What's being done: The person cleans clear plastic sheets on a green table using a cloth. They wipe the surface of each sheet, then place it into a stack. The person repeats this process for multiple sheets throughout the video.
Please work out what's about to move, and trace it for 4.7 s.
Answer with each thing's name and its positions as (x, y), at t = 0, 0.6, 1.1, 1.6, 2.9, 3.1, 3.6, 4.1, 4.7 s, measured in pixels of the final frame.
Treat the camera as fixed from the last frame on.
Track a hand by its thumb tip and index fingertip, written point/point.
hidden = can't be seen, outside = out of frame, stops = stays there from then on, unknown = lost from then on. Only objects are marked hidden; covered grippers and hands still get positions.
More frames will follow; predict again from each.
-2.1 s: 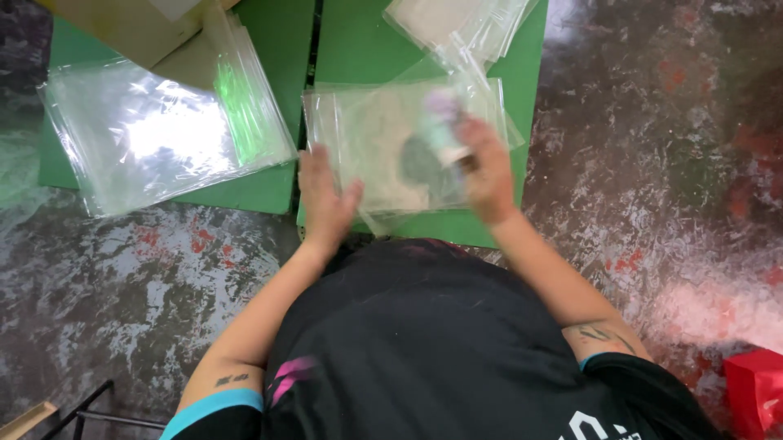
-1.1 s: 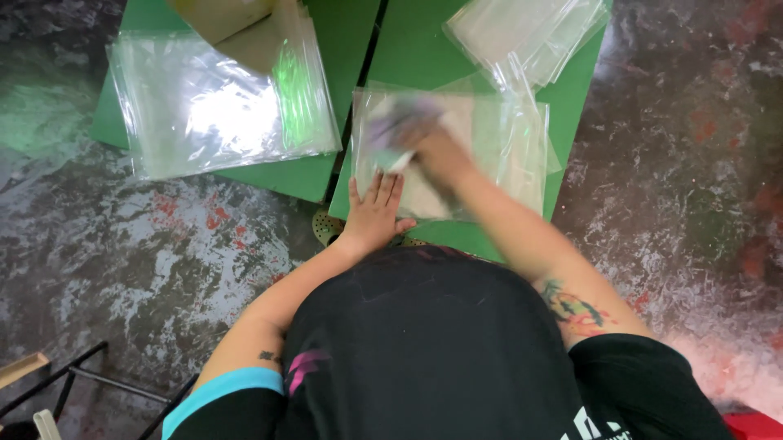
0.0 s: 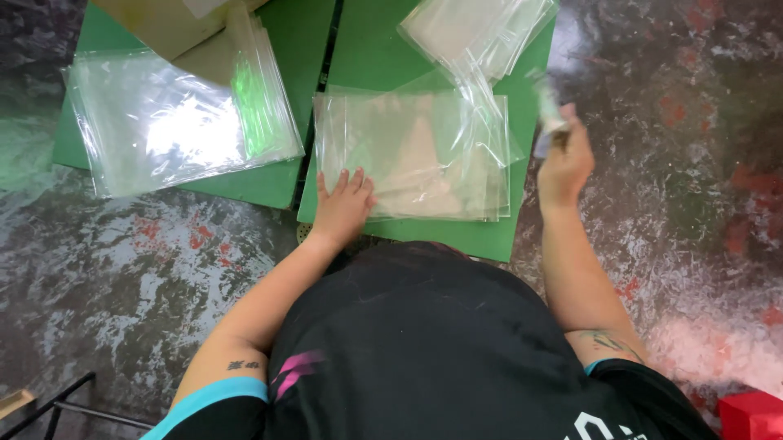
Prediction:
round patchwork cloth: (547, 112) (470, 143) (510, 148) stops
stack of clear plastic sheets: (184, 112) (184, 112) (184, 112) (184, 112) (184, 112) (184, 112) (214, 93) (235, 115) (225, 95)
clear plastic sheet: (414, 153) (382, 183) (311, 207) (286, 150) (291, 118) (287, 116) hidden hidden hidden
left hand: (374, 200)/(369, 179) (283, 208)/(289, 195) (205, 205)/(206, 194) (195, 153)/(144, 127) (223, 130)/(199, 89) (230, 130)/(175, 86) (241, 143)/(182, 110) (234, 146)/(214, 134) (210, 170)/(198, 161)
right hand: (559, 130)/(562, 109) (460, 197)/(455, 143) (417, 168)/(395, 145) (382, 113)/(388, 105) (371, 99)/(373, 83) (369, 98)/(373, 84) (365, 99)/(389, 59) (357, 107)/(383, 97) (391, 125)/(400, 94)

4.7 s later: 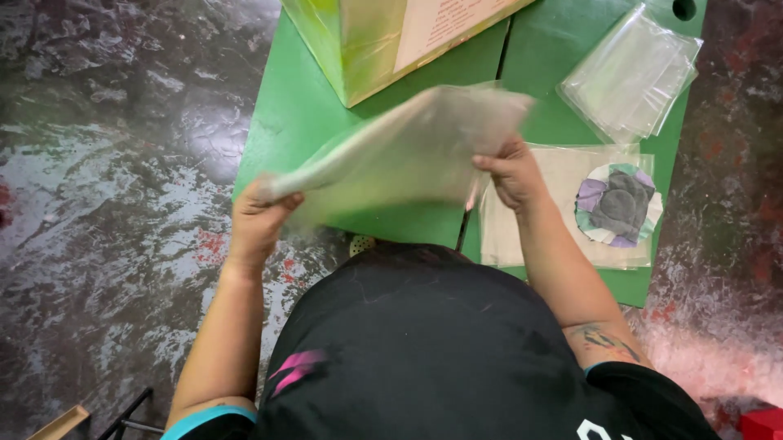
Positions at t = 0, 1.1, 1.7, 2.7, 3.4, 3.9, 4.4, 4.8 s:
round patchwork cloth: (618, 205) (618, 205) (618, 205) (618, 205) (618, 205) (618, 205) (582, 200) (569, 184)
stack of clear plastic sheets: (398, 153) (386, 160) (368, 173) (366, 162) (370, 166) (375, 155) stops
left hand: (302, 200)/(292, 192) (314, 185)/(305, 180) (301, 176)/(256, 150) (382, 175)/(358, 126) (382, 166)/(360, 121) (388, 193)/(386, 148) (441, 235)/(452, 193) (448, 233)/(425, 192)
right hand: (472, 165)/(484, 136) (464, 171)/(474, 139) (446, 162)/(464, 143) (442, 164)/(451, 149) (440, 159)/(451, 145) (485, 154)/(498, 141) (581, 175)/(607, 157) (537, 202)/(562, 165)

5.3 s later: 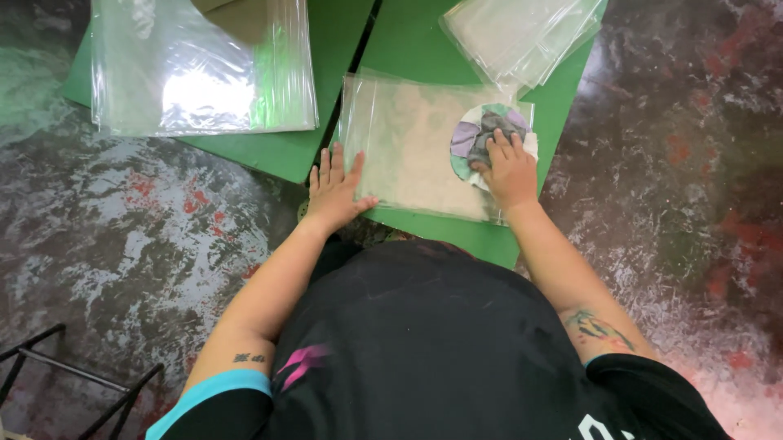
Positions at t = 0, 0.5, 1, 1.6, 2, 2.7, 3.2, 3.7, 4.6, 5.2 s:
round patchwork cloth: (492, 145) (395, 157) (476, 122) (492, 132) (474, 168) (617, 136) (402, 135) (373, 167) (441, 124) (397, 136)
clear plastic sheet: (431, 149) (431, 149) (431, 149) (431, 149) (431, 149) (424, 138) (423, 151) (423, 146) (367, 174) (140, 236)
left hand: (375, 200)/(357, 155) (372, 218)/(378, 186) (369, 218)/(378, 185) (362, 211)/(370, 181) (359, 213)/(367, 175) (337, 134)/(339, 141) (341, 164)/(338, 158) (369, 201)/(358, 184) (284, 187)/(292, 171) (189, 274)/(195, 268)
right hand: (477, 162)/(489, 140) (406, 180)/(408, 168) (461, 131)/(466, 106) (484, 149)/(496, 125) (458, 185)/(461, 160) (608, 148)/(631, 131) (404, 159)/(405, 125) (375, 199)/(366, 170) (437, 145)/(439, 117) (421, 86)/(352, 100)

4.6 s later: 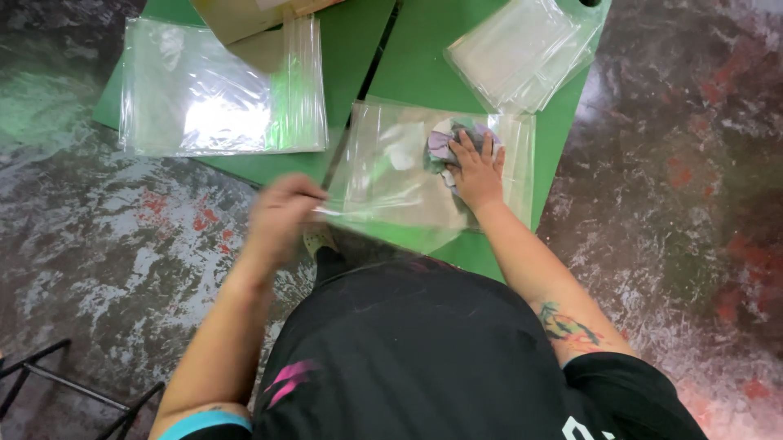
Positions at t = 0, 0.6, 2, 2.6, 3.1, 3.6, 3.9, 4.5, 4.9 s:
round patchwork cloth: (460, 149) (446, 160) (446, 160) (446, 160) (446, 160) (446, 160) (446, 160) (532, 162) (538, 164)
clear plastic sheet: (410, 196) (304, 227) (303, 136) (295, 133) (299, 131) (300, 132) (296, 125) (285, 121) hidden
left hand: (315, 209)/(324, 194) (250, 289)/(255, 284) (234, 166)/(240, 156) (207, 177)/(205, 134) (283, 214)/(302, 180) (293, 207)/(297, 169) (290, 207)/(294, 169) (338, 225)/(346, 187) (419, 256)/(432, 217)
right hand: (449, 169)/(451, 143) (444, 116)/(377, 129) (380, 122)/(385, 124) (382, 119)/(391, 84) (384, 123)/(396, 91) (380, 117)/(402, 96) (386, 128)/(394, 101) (461, 157)/(486, 128) (465, 197)/(472, 183)

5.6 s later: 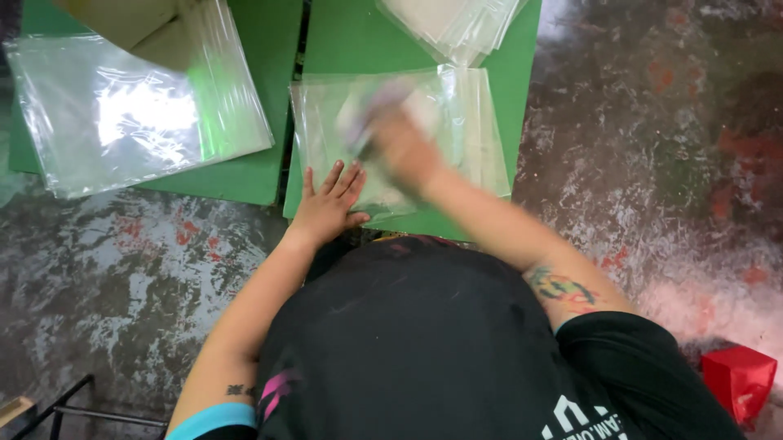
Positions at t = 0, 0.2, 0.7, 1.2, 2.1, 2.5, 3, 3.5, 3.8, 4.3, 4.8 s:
round patchwork cloth: (385, 116) (395, 140) (474, 166) (475, 115) (527, 113) (474, 125) (379, 146) (331, 187) (403, 90) (400, 138) (450, 178)
clear plastic sheet: (398, 142) (398, 142) (398, 142) (400, 187) (419, 191) (403, 163) (396, 132) (398, 143) (362, 170) (235, 178) (326, 176)
left hand: (366, 220)/(359, 179) (367, 224)/(359, 184) (363, 218)/(360, 178) (297, 155)/(312, 147) (340, 194)/(339, 192) (328, 185)/(335, 187) (358, 206)/(355, 203) (347, 226)/(350, 226) (306, 228)/(314, 224) (279, 244)/(283, 240) (233, 265)/(254, 262)
right hand: (384, 138)/(374, 127) (389, 159)/(384, 138) (464, 188)/(459, 168) (477, 139)/(486, 129) (539, 118)/(553, 93) (480, 134)/(472, 117) (393, 159)/(385, 149) (360, 199)/(326, 185) (422, 97)/(407, 70) (400, 121)/(391, 101) (431, 53)/(366, 63)

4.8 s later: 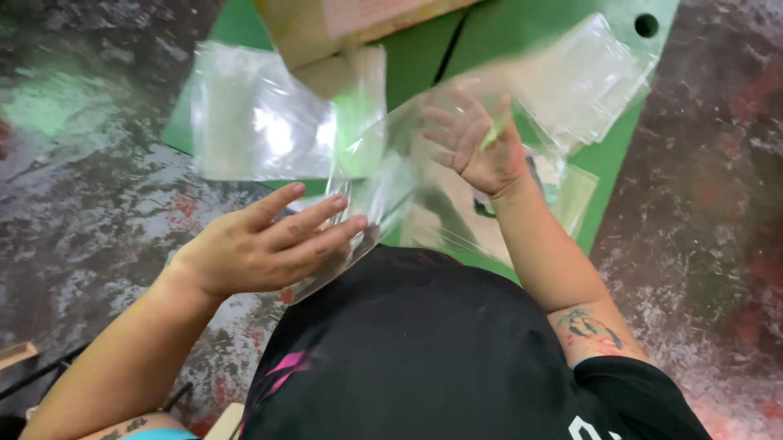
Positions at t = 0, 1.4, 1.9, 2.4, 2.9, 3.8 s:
clear plastic sheet: (410, 171) (361, 154) (363, 159) stops
left hand: (324, 220)/(342, 223) (347, 188)/(336, 154) (355, 197)/(351, 152) (374, 175)/(361, 128) (375, 166)/(365, 123) (371, 166)/(366, 128)
right hand: (510, 99)/(450, 95) (408, 166)/(401, 120) (412, 175)/(415, 138) (416, 184)/(405, 142) (412, 179)/(405, 140) (402, 170)/(385, 130)

